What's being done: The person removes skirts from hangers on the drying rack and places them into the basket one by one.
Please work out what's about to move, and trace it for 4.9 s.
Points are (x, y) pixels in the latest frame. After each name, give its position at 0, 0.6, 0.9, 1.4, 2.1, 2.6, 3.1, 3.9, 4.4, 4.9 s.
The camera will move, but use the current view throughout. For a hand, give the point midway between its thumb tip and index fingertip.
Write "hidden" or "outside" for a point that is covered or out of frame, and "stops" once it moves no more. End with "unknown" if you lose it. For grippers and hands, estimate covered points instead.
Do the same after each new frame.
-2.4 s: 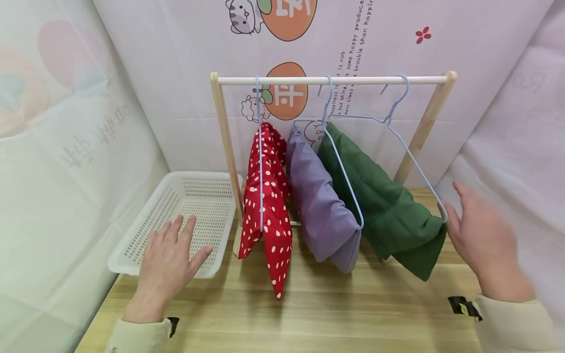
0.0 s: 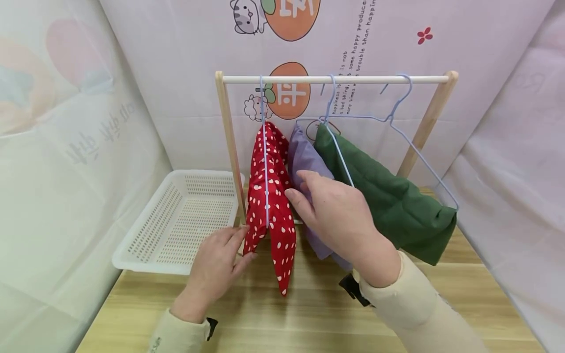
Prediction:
red polka-dot skirt: (271, 194) (271, 194) (271, 194) (271, 194) (271, 194) (265, 201) stops
left hand: (257, 241) (266, 246) (268, 247) (274, 248) (274, 243) (264, 227) (259, 225) (258, 212) stops
right hand: (299, 187) (272, 186) (272, 182) (277, 179) (282, 179) (282, 179) (283, 179) (284, 180) (283, 179) (280, 171)

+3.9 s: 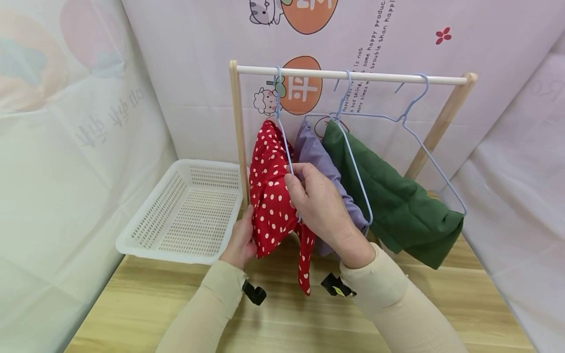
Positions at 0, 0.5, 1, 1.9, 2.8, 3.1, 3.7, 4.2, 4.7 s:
red polka-dot skirt: (272, 196) (271, 197) (273, 197) (278, 201) (284, 204) (286, 205) (288, 208) stops
light blue wire hanger: (285, 143) (285, 144) (286, 143) (293, 142) (303, 142) (307, 142) (309, 143) stops
right hand: (292, 174) (291, 173) (289, 165) (300, 164) (311, 165) (314, 165) (317, 165) stops

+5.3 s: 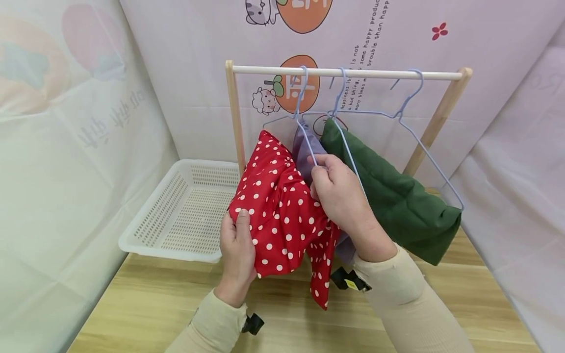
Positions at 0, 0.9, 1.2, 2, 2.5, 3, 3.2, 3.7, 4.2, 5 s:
red polka-dot skirt: (279, 209) (275, 212) (274, 213) (269, 217) (267, 216) (262, 218) (262, 219) (259, 219) (255, 220) (247, 219)
light blue wire hanger: (308, 141) (309, 140) (310, 140) (311, 141) (314, 141) (315, 142) (316, 142) stops
left hand: (254, 206) (242, 210) (242, 213) (234, 220) (224, 218) (215, 218) (213, 219) (206, 222) (197, 220) (181, 219)
right hand: (315, 165) (321, 158) (321, 158) (322, 159) (323, 159) (324, 159) (325, 158) stops

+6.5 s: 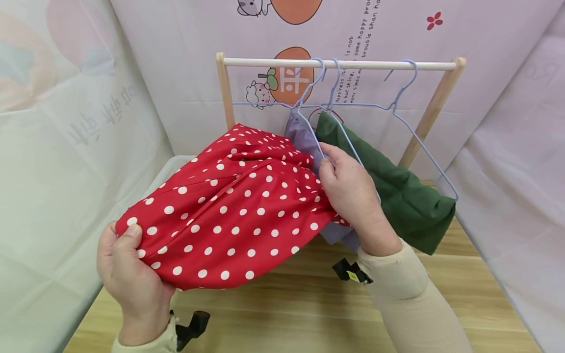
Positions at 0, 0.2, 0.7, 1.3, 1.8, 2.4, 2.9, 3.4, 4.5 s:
red polka-dot skirt: (231, 211) (232, 211) (228, 210) (225, 209) (225, 209) (225, 209) (225, 206) (231, 202) (231, 199)
left hand: (143, 220) (142, 221) (137, 221) (130, 227) (127, 231) (126, 233) (127, 233) (133, 218) (132, 216)

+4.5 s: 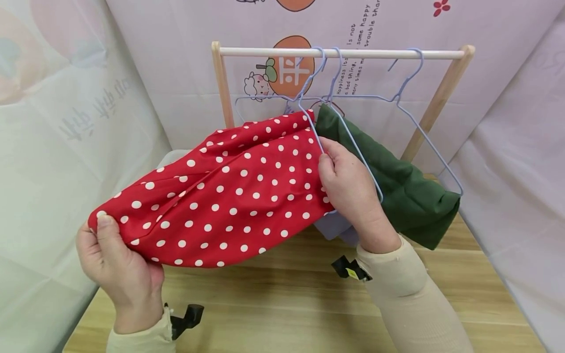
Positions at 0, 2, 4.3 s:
red polka-dot skirt: (220, 195) hidden (148, 184)
light blue wire hanger: (313, 128) (306, 141) (303, 142)

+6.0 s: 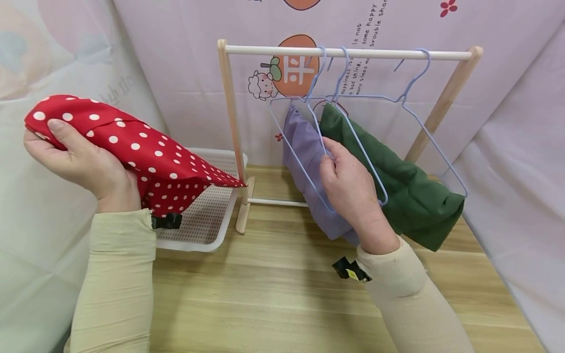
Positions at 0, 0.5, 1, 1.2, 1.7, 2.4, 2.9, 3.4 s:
red polka-dot skirt: (137, 155) (129, 148) (159, 176) (165, 181) (175, 184) (179, 187) (179, 193) (180, 192)
left hand: (53, 115) (44, 107) (100, 137) (113, 146) (145, 160) (161, 175) (177, 187) (194, 208)

